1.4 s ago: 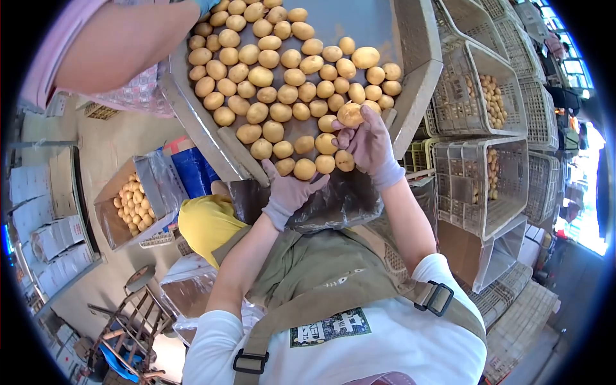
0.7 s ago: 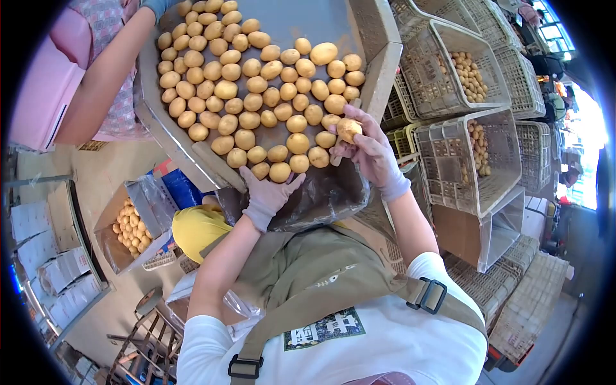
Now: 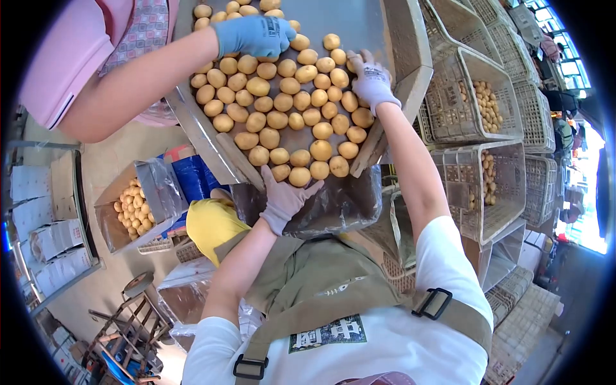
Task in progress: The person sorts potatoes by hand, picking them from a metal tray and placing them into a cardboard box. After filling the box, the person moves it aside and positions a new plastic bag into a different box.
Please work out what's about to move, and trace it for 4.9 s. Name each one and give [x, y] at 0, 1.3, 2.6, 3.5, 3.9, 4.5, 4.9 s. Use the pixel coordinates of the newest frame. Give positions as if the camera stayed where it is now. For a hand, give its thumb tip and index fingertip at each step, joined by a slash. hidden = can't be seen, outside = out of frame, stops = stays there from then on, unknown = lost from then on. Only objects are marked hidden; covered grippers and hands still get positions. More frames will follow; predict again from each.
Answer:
oval yellow potato: [306, 73] [306, 73] [306, 73] [306, 73] [463, 75] hidden hidden
right hand: [359, 76]/[351, 56] [359, 141]/[358, 117] [319, 122]/[318, 111] [313, 117]/[311, 101] [450, 90]/[452, 75] [330, 100]/[327, 83] [349, 142]/[346, 114]

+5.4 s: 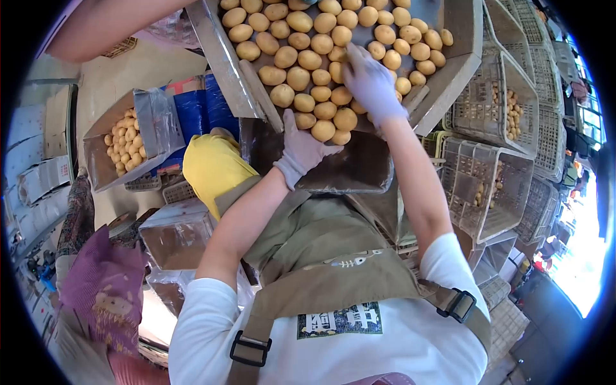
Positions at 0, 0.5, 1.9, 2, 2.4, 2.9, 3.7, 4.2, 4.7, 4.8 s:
oblong yellow potato: hidden hidden hidden hidden [308, 128] [334, 128] [345, 146] [346, 133] hidden hidden
left hand: [286, 108]/[325, 104] [283, 109]/[323, 105] [302, 129]/[323, 116] [297, 122]/[322, 114] [296, 117]/[315, 112] [343, 149]/[339, 130] [286, 112]/[322, 107] [292, 110]/[320, 109] [296, 108]/[323, 113] [290, 107]/[325, 109]
right hand: [343, 65]/[349, 54] [360, 73]/[365, 67] [316, 135]/[316, 115] [315, 134]/[315, 113] [309, 135]/[306, 116] [334, 140]/[337, 113] [343, 153]/[348, 137] [351, 119]/[349, 106] [335, 114]/[340, 81] [329, 146]/[324, 117]

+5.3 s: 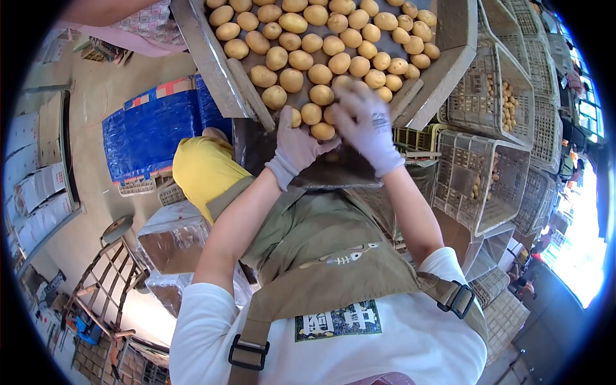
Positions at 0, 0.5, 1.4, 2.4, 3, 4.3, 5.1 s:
left hand: [286, 105]/[318, 103] [292, 107]/[317, 106] [301, 116]/[321, 97] [302, 109]/[327, 103] [286, 105]/[316, 95] [272, 105]/[311, 104] [274, 105]/[308, 101]
right hand: [330, 123]/[330, 104] [334, 106]/[331, 88] [450, 136]/[453, 122] [401, 47]/[408, 26] [435, 155]/[447, 141] [333, 123]/[329, 93] [336, 112]/[337, 84]

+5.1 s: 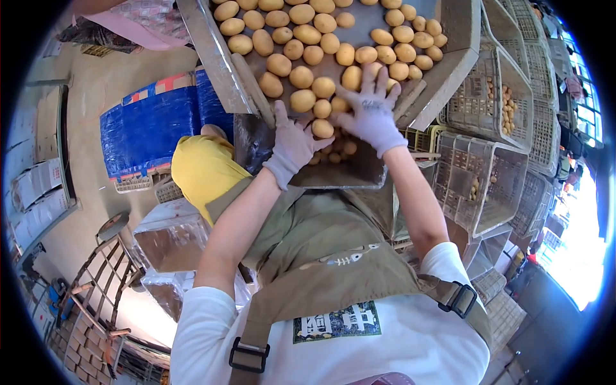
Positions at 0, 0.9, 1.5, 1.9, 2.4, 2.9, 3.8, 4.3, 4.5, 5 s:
left hand: [277, 102]/[310, 99] [281, 102]/[312, 98] [286, 101]/[319, 98] [285, 99]/[319, 96] [289, 102]/[319, 100] [291, 102]/[320, 98] [288, 102]/[323, 94] [291, 102]/[322, 97] stops
right hand: [339, 111]/[341, 83] [424, 189]/[431, 173] [335, 69]/[334, 53] [459, 107]/[481, 91] [362, 108]/[363, 93] [359, 77]/[371, 59] [354, 133]/[358, 107] [375, 89]/[383, 69] [379, 83]/[386, 63] [415, 159]/[425, 138]

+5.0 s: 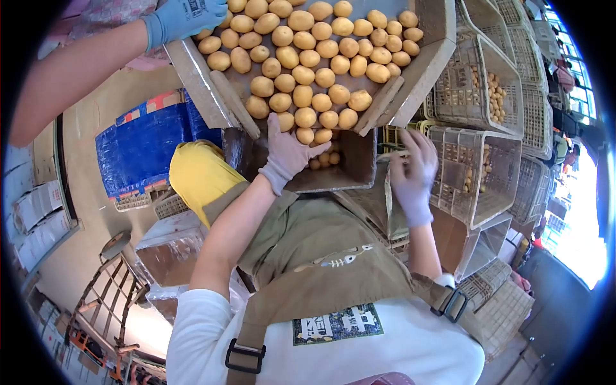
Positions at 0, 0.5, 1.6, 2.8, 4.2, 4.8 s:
right hand: [397, 155]/[404, 133] [327, 103]/[324, 79] [345, 128]/[345, 106] [344, 120]/[354, 94] [289, 119]/[284, 99] [321, 118]/[319, 95]

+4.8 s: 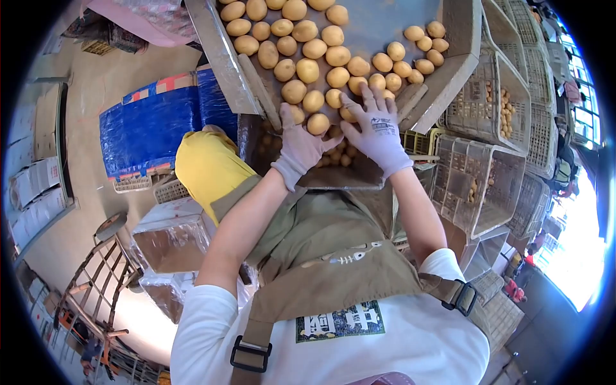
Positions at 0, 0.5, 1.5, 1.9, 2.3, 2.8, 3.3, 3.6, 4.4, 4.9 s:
left hand: [287, 103]/[320, 99] [287, 104]/[323, 102] [294, 104]/[319, 100] [304, 109]/[316, 106] [293, 104]/[322, 98] [281, 103]/[321, 99] [286, 103]/[321, 99] [287, 103]/[323, 100] [298, 112]/[315, 103] [301, 107]/[324, 106]
right hand: [346, 116]/[347, 93] [332, 116]/[328, 95] [342, 120]/[339, 87] [337, 94]/[342, 68] [295, 97]/[288, 83] [340, 135]/[332, 107] [338, 106]/[337, 95] [293, 58]/[288, 45] [416, 169]/[425, 155] [341, 123]/[339, 103]

